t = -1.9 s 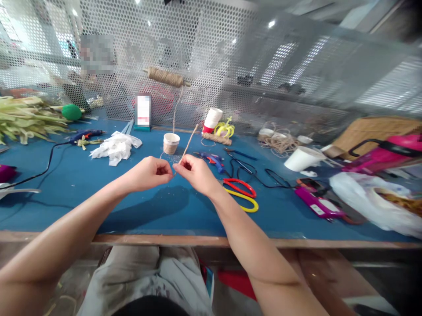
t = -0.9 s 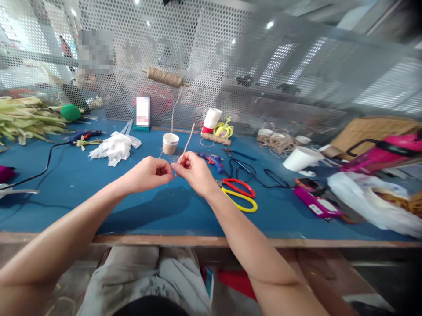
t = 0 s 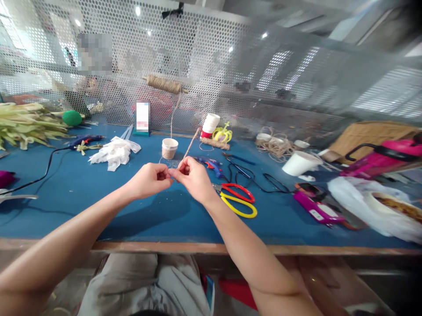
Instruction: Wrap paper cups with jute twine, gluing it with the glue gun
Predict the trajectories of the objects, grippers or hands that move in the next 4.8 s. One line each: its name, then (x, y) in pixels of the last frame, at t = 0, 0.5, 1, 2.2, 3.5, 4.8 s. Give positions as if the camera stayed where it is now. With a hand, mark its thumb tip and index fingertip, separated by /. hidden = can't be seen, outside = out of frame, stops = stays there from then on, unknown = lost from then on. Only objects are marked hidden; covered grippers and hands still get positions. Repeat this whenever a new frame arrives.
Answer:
thin twine-wrapped stick: (189, 147) (190, 148) (185, 149) (188, 153) (179, 152) (179, 171)
left hand: (171, 181)/(165, 183) (172, 181)/(167, 184) (172, 180)/(165, 184) (170, 180)/(164, 183) (172, 173)/(167, 169) (172, 171)/(174, 170)
right hand: (168, 169)/(181, 171) (169, 167)/(182, 170) (168, 171)/(172, 172) (170, 170)/(175, 175) (175, 171)/(169, 170) (173, 172)/(167, 170)

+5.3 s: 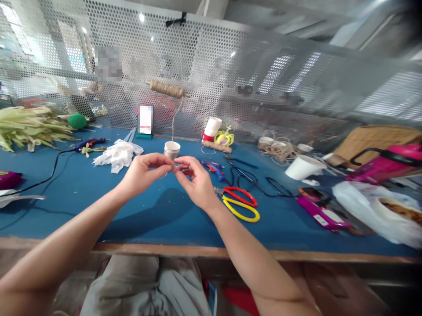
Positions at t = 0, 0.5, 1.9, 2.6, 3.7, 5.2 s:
thin twine-wrapped stick: (181, 169) (172, 172) (156, 195) (157, 192) (178, 185) (163, 193)
scissors with red and yellow handles: (235, 200) (235, 200) (235, 200) (223, 196) (192, 182) (215, 196)
left hand: (172, 168)/(173, 166) (167, 162)/(169, 160) (165, 165)/(165, 164) (167, 164)/(167, 163) (170, 156)/(171, 157) (177, 167)/(175, 167)
right hand: (176, 171)/(175, 164) (160, 182)/(158, 185) (193, 166)/(190, 160) (224, 202)/(221, 184) (185, 184)/(183, 180) (205, 185)/(204, 180)

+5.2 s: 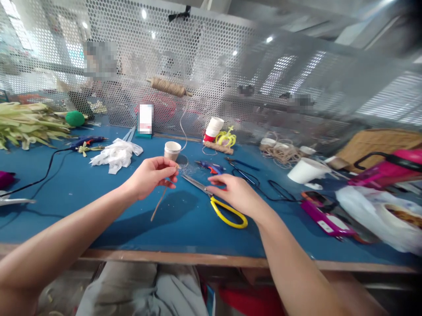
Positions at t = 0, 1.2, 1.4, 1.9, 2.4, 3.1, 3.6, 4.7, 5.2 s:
thin twine-wrapped stick: (162, 197) hidden hidden (145, 194) (148, 191) stops
scissors with red and yellow handles: (216, 199) (233, 203) stops
blue hot glue gun: (214, 169) (214, 169) (214, 168) (215, 167) (207, 164) (194, 174) (194, 173) (198, 172) (198, 174)
left hand: (177, 169)/(175, 169) (172, 176)/(175, 178) (171, 174)/(172, 174) (171, 170)/(170, 169) (168, 165)/(165, 165) (166, 161)/(164, 161) stops
right hand: (206, 188)/(205, 182) (175, 178)/(175, 183) (200, 161)/(198, 164) (215, 173)/(220, 169) (197, 173)/(193, 171) (187, 180)/(185, 183) (187, 180)/(187, 187) (190, 179)/(191, 188) (190, 180)/(191, 190)

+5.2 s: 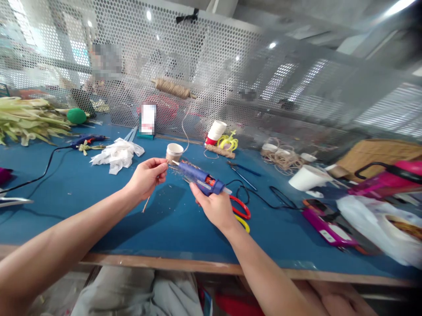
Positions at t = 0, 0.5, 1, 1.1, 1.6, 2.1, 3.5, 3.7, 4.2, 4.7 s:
blue hot glue gun: (201, 178) (201, 177) (201, 178) (201, 178) (203, 177) (208, 174) (217, 161) (216, 164) (217, 173) (218, 174)
left hand: (172, 164)/(168, 164) (171, 164)/(168, 164) (172, 163)/(167, 164) (172, 164)/(168, 164) (172, 164)/(168, 165) (173, 164)/(168, 164) (176, 169)/(172, 168) (177, 171)/(173, 170) (179, 175)/(175, 174) (182, 176)/(178, 176)
right hand: (192, 185)/(193, 195) (193, 185)/(195, 194) (192, 186)/(193, 193) (192, 185)/(194, 193) (194, 185)/(195, 194) (198, 182)/(199, 190) (210, 167)/(214, 174) (209, 169)/(212, 172) (215, 173)/(220, 180) (198, 163)/(188, 170)

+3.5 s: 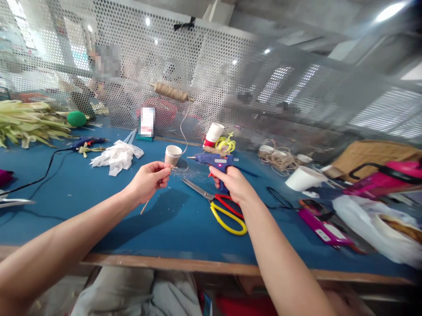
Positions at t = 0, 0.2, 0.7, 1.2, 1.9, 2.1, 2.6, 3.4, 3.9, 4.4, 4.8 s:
blue hot glue gun: (215, 162) (214, 165) (215, 175) (216, 176) (218, 178) stops
left hand: (175, 170)/(171, 169) (176, 172)/(172, 171) (178, 175)/(174, 175) (181, 177)/(177, 176) (180, 179)/(175, 180) stops
right hand: (207, 168)/(212, 175) (207, 170)/(210, 173) (213, 174)/(218, 181) (196, 164)/(186, 171) (193, 172)/(180, 175) (193, 172)/(180, 176) (193, 172)/(180, 175) (192, 175)/(180, 174) (190, 177)/(180, 174) (186, 179)/(179, 177) (186, 179)/(180, 177)

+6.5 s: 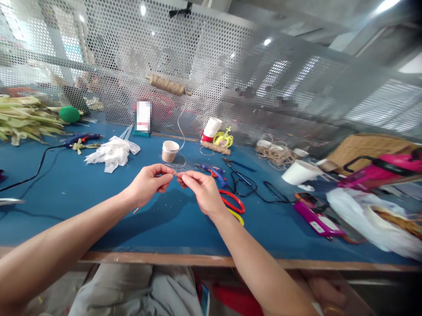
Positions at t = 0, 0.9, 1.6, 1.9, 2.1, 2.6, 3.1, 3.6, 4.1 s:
thin twine-wrapped stick: (146, 198) hidden hidden hidden hidden hidden hidden (155, 199) (179, 174)
right hand: (182, 176)/(176, 175) (187, 171)/(179, 176) (188, 169)/(179, 178) (188, 170)/(179, 178) (187, 169)/(179, 177) (186, 171)/(175, 175) (185, 173)/(174, 173) (183, 174)/(177, 175) (187, 171)/(181, 172)

